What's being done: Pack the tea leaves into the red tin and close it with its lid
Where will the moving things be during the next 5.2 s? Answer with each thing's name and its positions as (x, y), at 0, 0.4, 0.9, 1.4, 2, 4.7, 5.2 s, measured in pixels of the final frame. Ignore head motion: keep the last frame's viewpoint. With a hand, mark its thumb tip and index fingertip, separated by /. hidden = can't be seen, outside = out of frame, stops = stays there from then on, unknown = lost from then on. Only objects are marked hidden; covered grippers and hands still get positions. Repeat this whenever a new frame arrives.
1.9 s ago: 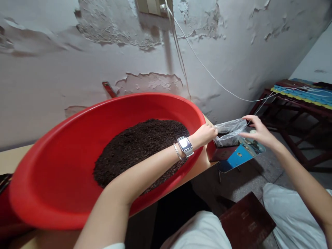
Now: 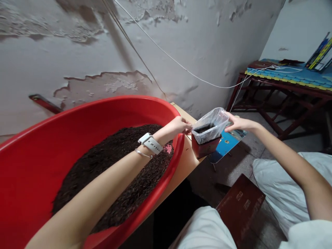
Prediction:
clear plastic liner bag: (210, 124) (209, 127) (206, 131) (205, 135) (206, 135) hidden hidden
black tin lid: hidden hidden hidden (190, 131) (190, 131) (211, 131) (208, 132)
left hand: (193, 129)/(193, 128) (195, 138)/(192, 118) (204, 123)/(205, 129) (203, 149)/(202, 144) (199, 149)/(204, 139) (213, 144)/(210, 124) (213, 146)/(211, 127)
right hand: (223, 129)/(217, 113) (219, 131)/(215, 115) (206, 132)/(207, 132) (207, 128)/(206, 130) (213, 132)/(211, 134) unknown

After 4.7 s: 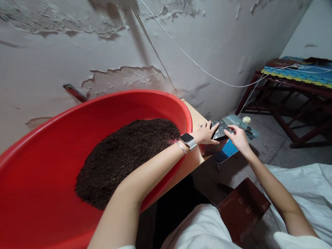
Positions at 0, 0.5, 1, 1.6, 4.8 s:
red tea tin: (214, 145) (213, 146) (212, 145) (237, 127) hidden
black tin lid: (219, 130) (215, 132) (217, 132) (249, 115) hidden
left hand: (219, 144)/(218, 124) (219, 145)/(219, 126) (210, 148)/(220, 128) (209, 133)/(215, 121) outside

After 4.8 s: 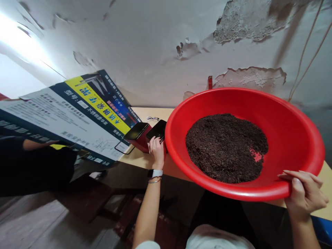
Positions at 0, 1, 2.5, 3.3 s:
red tea tin: (158, 137) (176, 119) (227, 131) (227, 131)
black tin lid: (158, 130) (158, 97) (232, 115) (232, 109)
left hand: (161, 141)/(162, 140) (177, 127)/(179, 124) (221, 123)/(222, 124) (219, 122)/(222, 123)

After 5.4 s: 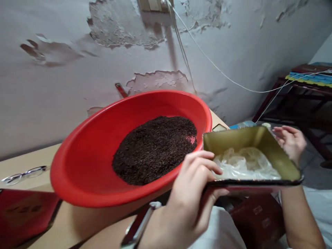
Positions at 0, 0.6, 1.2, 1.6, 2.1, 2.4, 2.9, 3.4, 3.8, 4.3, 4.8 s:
red tea tin: (249, 160) (228, 138) (230, 141) (231, 141) (231, 143) (230, 144) (220, 141) (225, 142) (228, 142) stops
clear plastic liner bag: (245, 166) (234, 138) (231, 129) (235, 124) (232, 126) (231, 126) (230, 124) (227, 129) stops
left hand: (218, 184)/(221, 189) (224, 140)/(226, 140) (228, 141)/(227, 133) (230, 135)/(230, 131) (231, 137)/(230, 131) (230, 136)/(235, 127) (234, 139)/(234, 137) (227, 139)/(220, 134) (219, 137)/(215, 128) (220, 135)/(215, 125) (221, 134)/(217, 126)
right hand: (289, 131)/(291, 128) (227, 136)/(231, 137) (236, 124)/(239, 125) (248, 118)/(250, 122) (238, 125)/(241, 125) (240, 125)/(241, 124) (238, 129)/(234, 127) unknown

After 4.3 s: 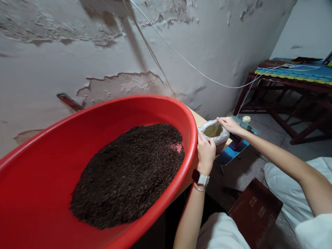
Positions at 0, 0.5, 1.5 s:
right hand: (216, 119)/(218, 126) (208, 121)/(217, 126) (200, 128)/(200, 129)

